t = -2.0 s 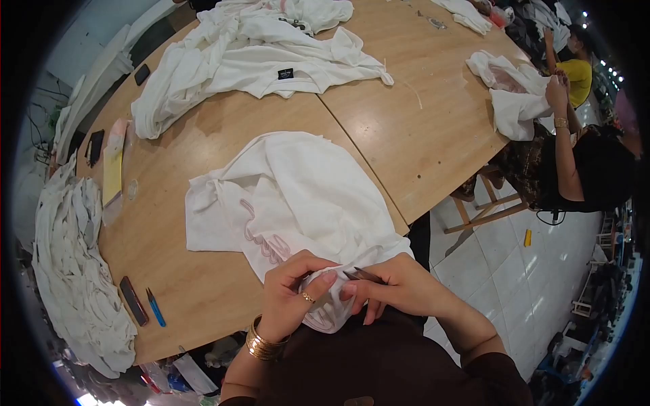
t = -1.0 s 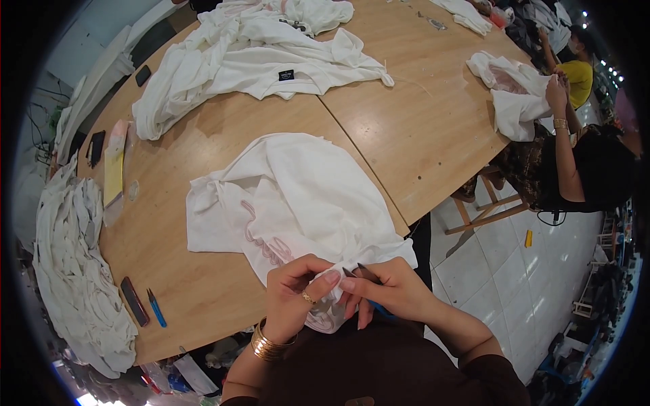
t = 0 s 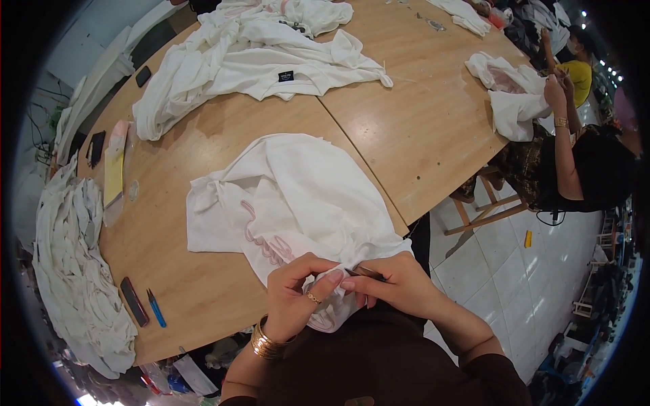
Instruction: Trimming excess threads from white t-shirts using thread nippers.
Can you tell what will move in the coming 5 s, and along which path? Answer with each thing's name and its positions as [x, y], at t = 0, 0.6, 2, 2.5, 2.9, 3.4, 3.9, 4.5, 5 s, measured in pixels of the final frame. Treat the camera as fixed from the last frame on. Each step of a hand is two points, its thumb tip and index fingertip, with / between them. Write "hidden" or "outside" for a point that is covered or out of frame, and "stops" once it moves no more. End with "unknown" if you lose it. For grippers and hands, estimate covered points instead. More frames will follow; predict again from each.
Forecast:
blue-handled thread nippers: [368, 273] [373, 292] [367, 275] [368, 274] [367, 275] [367, 275] [365, 272] [368, 272] [369, 267]
right hand: [348, 284]/[350, 288] [349, 267]/[356, 293] [355, 285]/[356, 282] [353, 282]/[356, 281] [350, 283]/[353, 286] [353, 283]/[356, 283] [352, 280]/[359, 277] [353, 280]/[358, 281] [351, 273]/[353, 279]

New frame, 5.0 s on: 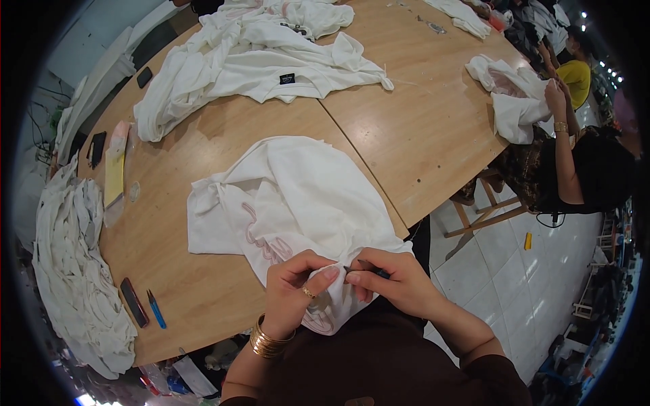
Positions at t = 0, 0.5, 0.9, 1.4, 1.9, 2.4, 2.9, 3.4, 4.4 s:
blue-handled thread nippers: [370, 270] [368, 275] [366, 275] [367, 275] [367, 273] [368, 270] [375, 288] [436, 246] [467, 238]

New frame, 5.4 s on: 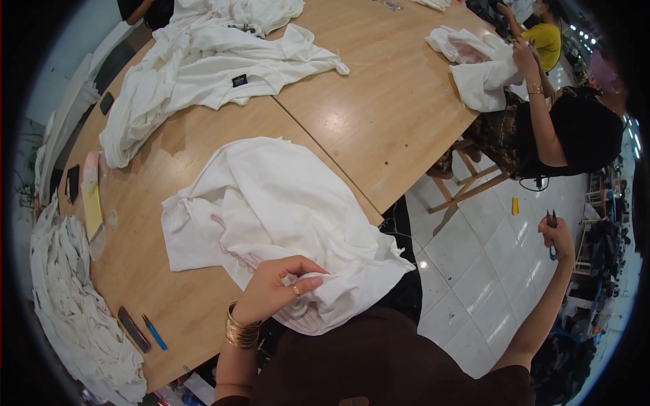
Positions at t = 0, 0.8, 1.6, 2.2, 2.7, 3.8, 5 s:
white t-shirt with pink lettering: [284, 225] [273, 221] [268, 221] stops
blue-handled thread nippers: [552, 233] [379, 260] [374, 276] [371, 275] [370, 280] [353, 290] [352, 278]
left hand: [318, 282]/[320, 273] [315, 279]/[317, 275] [302, 283]/[306, 274] [304, 279]/[301, 282] [306, 277]/[303, 280] [308, 279]/[308, 281] [314, 280]/[310, 282]
right hand: [539, 228]/[542, 230] [350, 268]/[347, 258] [350, 282]/[348, 269] [342, 277]/[343, 272] [343, 295]/[344, 287] [345, 297]/[351, 276] [341, 287]/[352, 274]

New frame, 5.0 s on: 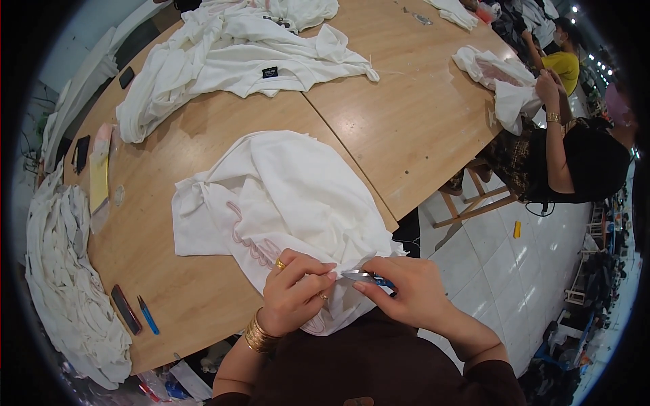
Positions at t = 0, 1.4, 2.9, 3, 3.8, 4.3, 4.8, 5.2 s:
white t-shirt with pink lettering: [290, 215] [290, 215] [290, 215] [291, 214] [259, 211] [312, 35] [274, 152] [279, 165]
blue-handled thread nippers: [370, 278] [390, 279] [370, 268] [369, 264] [393, 196] hidden [452, 249] [469, 214]
left hand: [331, 277]/[329, 279] [330, 270]/[331, 268] [325, 269]/[328, 269] [317, 264]/[319, 264] [92, 128]/[104, 117] unknown
right hand: [359, 286]/[370, 274] [361, 273]/[361, 258] [353, 268]/[365, 253] [355, 263]/[367, 250] [365, 222]/[368, 205] [596, 76]/[579, 73] [441, 260]/[442, 254] [464, 217]/[465, 206]

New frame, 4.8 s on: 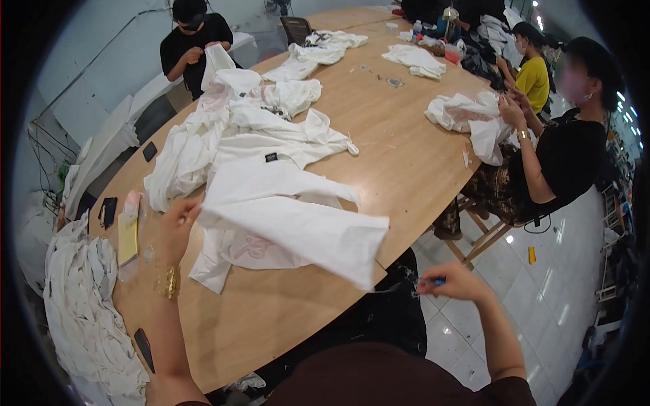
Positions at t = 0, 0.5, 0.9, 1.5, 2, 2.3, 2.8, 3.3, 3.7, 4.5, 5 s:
white t-shirt with pink lettering: [276, 223] [282, 234] [277, 245] [283, 252] [267, 245] [229, 233] [214, 186] [214, 191] [234, 279] [227, 286] [232, 257]
blue-handled thread nippers: [433, 282] [451, 250] [374, 229] [380, 236] [358, 240] [330, 206] [321, 133] [299, 97] [320, 310] [253, 214] [276, 165]
left hand: [197, 209]/[196, 206] [215, 274]/[206, 264] [314, 318]/[314, 310] [313, 335]/[316, 329] [179, 279]/[171, 267] [71, 197]/[71, 186] [50, 152]/[54, 146] [39, 189]/[44, 178] [109, 295]/[110, 291] [236, 236]/[230, 217] [183, 127]/[183, 130]
right hand: [422, 293]/[425, 288] [447, 254]/[446, 244] [374, 235]/[367, 227] [379, 241]/[375, 234] [345, 254]/[345, 246] [325, 227]/[327, 217] [308, 150]/[313, 152] [281, 116]/[289, 111] [318, 322]/[312, 318] [246, 227]/[247, 222] [266, 177]/[271, 168]

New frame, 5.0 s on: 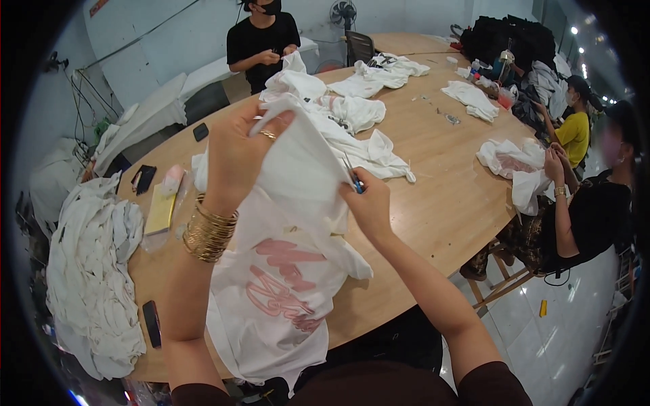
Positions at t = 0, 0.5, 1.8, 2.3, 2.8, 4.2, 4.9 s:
white t-shirt with pink lettering: [284, 254] [285, 231] [301, 140] [313, 76] [295, 153] [347, 259] [346, 257]
blue-handled thread nippers: [354, 178] [387, 179] outside [520, 0] hidden hidden [442, 286]
left hand: [292, 118]/[286, 121] [179, 84]/[184, 82] [101, 13]/[107, 15] [103, 41]/[109, 40] [134, 208]/[132, 193] [322, 313]/[326, 305] [412, 354]/[416, 344]
right hand: [343, 187]/[347, 179] [382, 189]/[388, 186] outside outside [497, 146]/[492, 142] [443, 366]/[443, 362] [421, 293]/[431, 279]

